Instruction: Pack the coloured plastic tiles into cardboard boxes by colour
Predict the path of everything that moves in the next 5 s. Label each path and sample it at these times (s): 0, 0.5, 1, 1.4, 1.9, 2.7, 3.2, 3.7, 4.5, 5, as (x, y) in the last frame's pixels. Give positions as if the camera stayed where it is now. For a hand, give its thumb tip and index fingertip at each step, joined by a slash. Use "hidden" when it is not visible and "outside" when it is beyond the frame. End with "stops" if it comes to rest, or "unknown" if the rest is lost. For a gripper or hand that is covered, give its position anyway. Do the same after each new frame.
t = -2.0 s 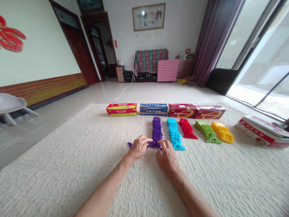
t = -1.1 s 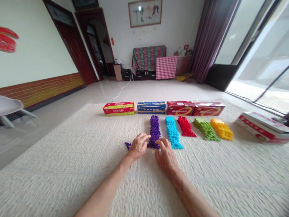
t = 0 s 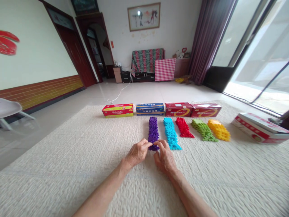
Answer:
red and yellow cardboard box: (118, 110) (118, 110) (118, 110) (118, 110) (118, 110) (102, 146) (100, 159) (99, 160) (102, 157) (100, 161)
left hand: (147, 147)/(154, 145) (149, 147)/(156, 142) (130, 135)/(133, 131) (115, 133)/(119, 130) (115, 132)/(119, 130) (96, 148)/(101, 139) (91, 166)/(101, 149) (90, 148)/(98, 144) (89, 138)/(94, 133) (80, 145)/(79, 138)
right hand: (159, 153)/(154, 145) (157, 149)/(154, 146) (155, 147)/(154, 142) (131, 123)/(126, 118) (130, 113)/(128, 111) (124, 139)/(123, 142) (126, 161)/(123, 160) (131, 168)/(124, 157) (131, 163)/(125, 161) (132, 162)/(127, 161)

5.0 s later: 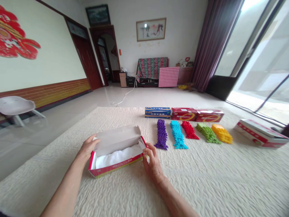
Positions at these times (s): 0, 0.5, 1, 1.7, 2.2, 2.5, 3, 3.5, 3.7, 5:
red and yellow cardboard box: (117, 154) (128, 139) (128, 139) (128, 139) (128, 139) (128, 139) (128, 139) (128, 139) (128, 139) (143, 136)
bunch of purple triangular tiles: (161, 146) (161, 146) (163, 146) (165, 148) (165, 151) (162, 152) (160, 151) (161, 148) (163, 149) (126, 132)
left hand: (100, 139)/(98, 134) (112, 125)/(110, 121) (155, 149)/(161, 144) (159, 148)/(161, 142) (161, 152)/(163, 148) (153, 138)/(156, 137) (134, 126)/(136, 124) (158, 150)/(161, 150) (159, 151)/(162, 151) (122, 125)/(125, 120)
right hand: (147, 156)/(143, 153) (154, 146)/(151, 137) (165, 148)/(165, 143) (166, 149)/(164, 146) (170, 146)/(167, 148) (164, 142)/(161, 136) (164, 150)/(166, 148) (166, 153)/(165, 152) (168, 154)/(166, 151) (133, 132)/(129, 132)

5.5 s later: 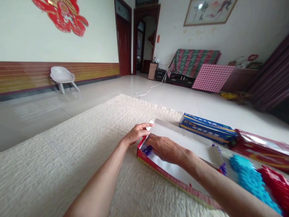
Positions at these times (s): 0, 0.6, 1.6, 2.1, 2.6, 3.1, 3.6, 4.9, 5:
red and yellow cardboard box: (176, 164) (177, 163) (176, 163) (174, 159) (173, 159) (173, 158) (170, 156) (167, 155) (167, 155)
bunch of purple triangular tiles: (148, 150) (146, 149) (144, 149) (144, 146) stops
solid purple square tile: (225, 203) (225, 203) (225, 203) (225, 203) (225, 203) (225, 203) (225, 203) outside outside
left hand: (150, 133)/(154, 125) (150, 133)/(154, 126) (149, 133)/(153, 127) (146, 132)/(150, 124) (146, 131)/(149, 123) (146, 131)/(149, 122) stops
right hand: (155, 147)/(150, 149) (154, 145)/(148, 144) (150, 148)/(149, 149) (174, 143)/(170, 145) unknown

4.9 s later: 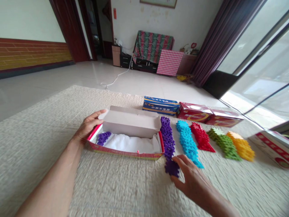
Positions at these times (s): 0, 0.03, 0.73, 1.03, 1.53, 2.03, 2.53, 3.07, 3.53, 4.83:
solid purple square tile: (172, 168) (173, 168) (115, 138) stops
purple four-pane window tile: hidden hidden hidden hidden hidden (170, 153) (170, 153) (171, 165) (176, 144) (128, 144)
right hand: (177, 176)/(172, 163) (178, 175)/(173, 163) (118, 143)/(117, 139) (115, 144)/(117, 141) (116, 139)/(118, 138) (177, 146)/(175, 144) (174, 152)/(173, 149) (174, 169)/(173, 162) (174, 153)/(176, 145) (131, 149)/(130, 143)

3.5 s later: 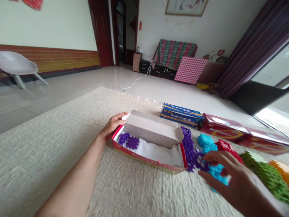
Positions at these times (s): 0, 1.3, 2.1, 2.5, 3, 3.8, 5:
purple four-pane window tile: (201, 161) (146, 149) stops
purple four-pane window tile: hidden hidden hidden (191, 164) (191, 164) (191, 178) (161, 155)
right hand: (198, 170)/(201, 161) (148, 155)/(148, 149) (145, 152)/(143, 150) (180, 145)/(179, 148) (191, 170)/(191, 158) (192, 185)/(190, 174) (185, 146)/(186, 146)

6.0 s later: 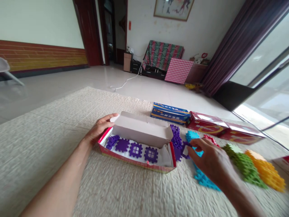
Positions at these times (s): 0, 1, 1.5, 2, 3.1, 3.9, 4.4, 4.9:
purple open-frame tile: (186, 151) (122, 146) stops
solid purple square tile: (178, 155) (178, 155) (178, 155) (179, 155) (191, 177) (133, 150) stops
right hand: (188, 147)/(188, 146) (129, 135)/(133, 140) (183, 148)/(180, 146) (184, 155)/(181, 152) (198, 188)/(187, 168) (139, 155)/(136, 148) (136, 154)/(133, 153) (154, 140)/(150, 139)

